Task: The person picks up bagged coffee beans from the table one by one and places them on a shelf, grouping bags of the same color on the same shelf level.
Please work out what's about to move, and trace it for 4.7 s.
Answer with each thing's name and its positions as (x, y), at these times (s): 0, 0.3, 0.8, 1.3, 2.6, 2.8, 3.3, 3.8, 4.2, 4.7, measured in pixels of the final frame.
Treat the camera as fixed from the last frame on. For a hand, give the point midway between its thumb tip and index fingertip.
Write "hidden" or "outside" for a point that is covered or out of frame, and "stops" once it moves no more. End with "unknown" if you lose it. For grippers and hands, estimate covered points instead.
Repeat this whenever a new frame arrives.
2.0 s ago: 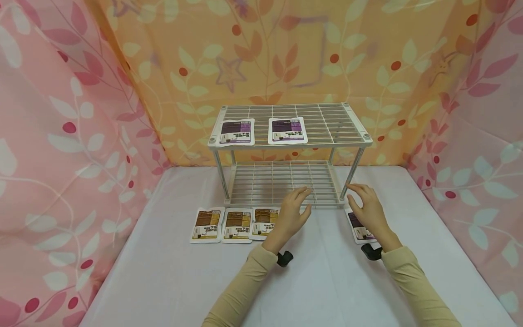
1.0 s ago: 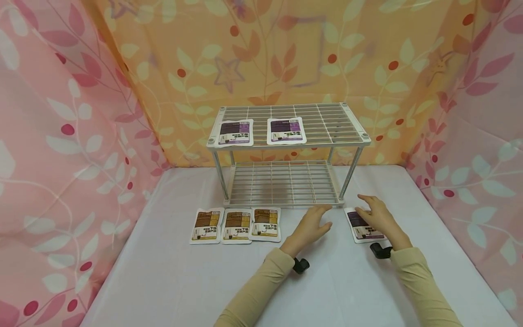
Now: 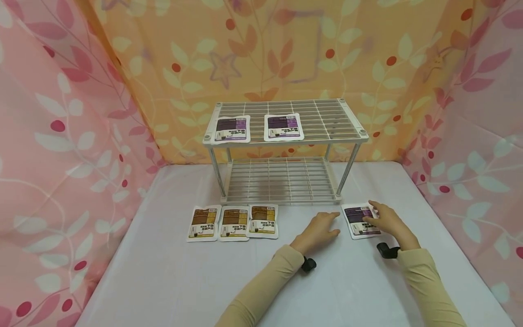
purple and white coffee bag: (360, 221) (360, 220) (357, 221) (354, 221) (352, 208) (350, 204) (349, 195) (346, 187) (343, 182) (344, 176)
left hand: (340, 223) (342, 224) (346, 227) (348, 229) (343, 219) (340, 214) (336, 206) (333, 201) (330, 196) (329, 189)
right hand: (368, 213) (370, 215) (367, 217) (366, 217) (362, 206) (363, 204) (361, 197) (357, 194) (356, 192) (357, 186)

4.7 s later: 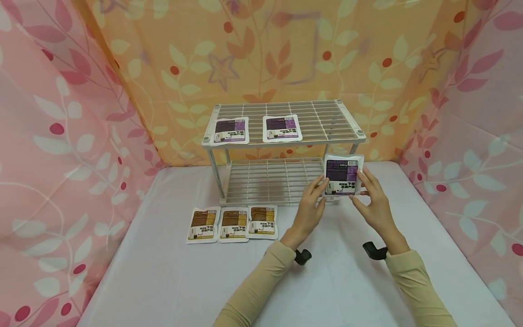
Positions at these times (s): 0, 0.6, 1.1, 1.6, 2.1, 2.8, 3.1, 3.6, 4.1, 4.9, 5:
purple and white coffee bag: (342, 175) (341, 168) (340, 161) (339, 153) (338, 146) (337, 141) (337, 138) (335, 135) (334, 132) (333, 128) (332, 128)
left hand: (328, 189) (327, 183) (326, 177) (325, 172) (324, 168) (326, 161) (327, 158) (327, 153) (327, 145) (325, 141) (325, 141)
right hand: (355, 185) (351, 179) (352, 173) (352, 168) (353, 163) (353, 156) (353, 153) (353, 148) (352, 140) (350, 135) (349, 134)

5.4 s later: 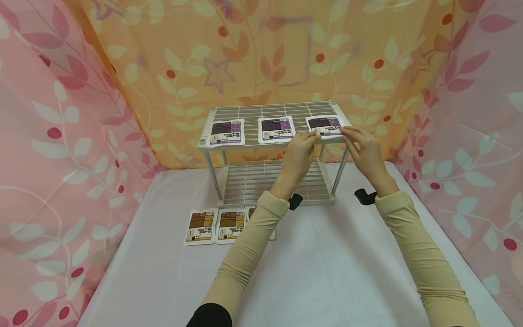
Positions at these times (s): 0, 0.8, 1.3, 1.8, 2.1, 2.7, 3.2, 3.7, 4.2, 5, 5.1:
left hand: (317, 140) (319, 140) (315, 148) (308, 157) (302, 164) (288, 174) (279, 183) (273, 190) (264, 198) (252, 211) (251, 212)
right hand: (342, 133) (342, 135) (340, 141) (333, 149) (331, 153) (318, 164) (305, 174) (294, 184) (284, 195) (274, 211) (274, 213)

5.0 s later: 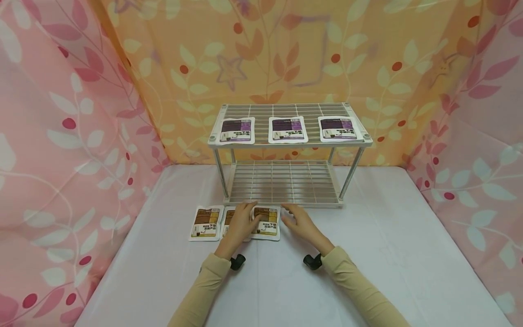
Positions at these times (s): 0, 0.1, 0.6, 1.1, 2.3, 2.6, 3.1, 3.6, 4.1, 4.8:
yellow and brown coffee bag: (266, 223) (266, 223) (267, 223) (269, 221) (276, 219) (280, 214) (284, 211) (289, 206) (300, 199) (303, 196)
left hand: (258, 210) (257, 212) (256, 219) (258, 222) (267, 222) (271, 220) (275, 217) (282, 213) (290, 210) (296, 207)
right hand: (281, 212) (280, 214) (277, 220) (277, 223) (284, 223) (288, 221) (292, 216) (299, 212) (307, 208) (313, 205)

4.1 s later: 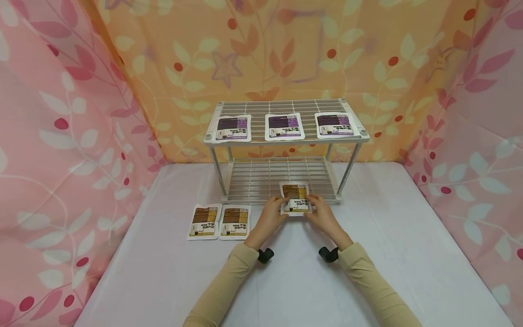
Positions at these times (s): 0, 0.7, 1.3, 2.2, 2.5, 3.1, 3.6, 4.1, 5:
yellow and brown coffee bag: (295, 198) (301, 195) (306, 193) (312, 187) (315, 187) stops
left hand: (288, 208) (294, 204) (298, 202) (307, 198) (309, 196) (311, 195) (311, 194) (309, 194) (308, 200)
right hand: (305, 205) (311, 202) (315, 200) (322, 195) (324, 193) (326, 192) (326, 192) (323, 192) (315, 195)

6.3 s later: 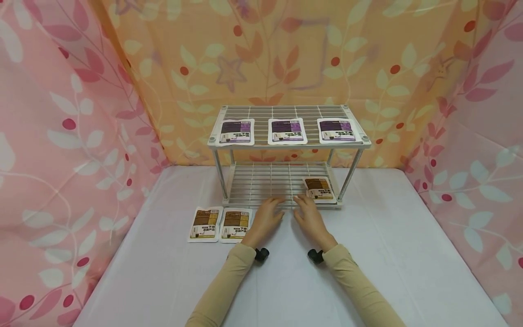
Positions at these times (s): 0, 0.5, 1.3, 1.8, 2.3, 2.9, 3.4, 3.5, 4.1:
yellow and brown coffee bag: (235, 225) (235, 225) (235, 225) (236, 225) (237, 225) (241, 226) (247, 225) (248, 225) (251, 224)
left hand: (283, 207) (274, 210) (255, 217) (247, 222) (243, 223) (248, 224) stops
right hand: (293, 205) (285, 208) (272, 215) (266, 220) (257, 223) (252, 225) (253, 227) (255, 228) (258, 229)

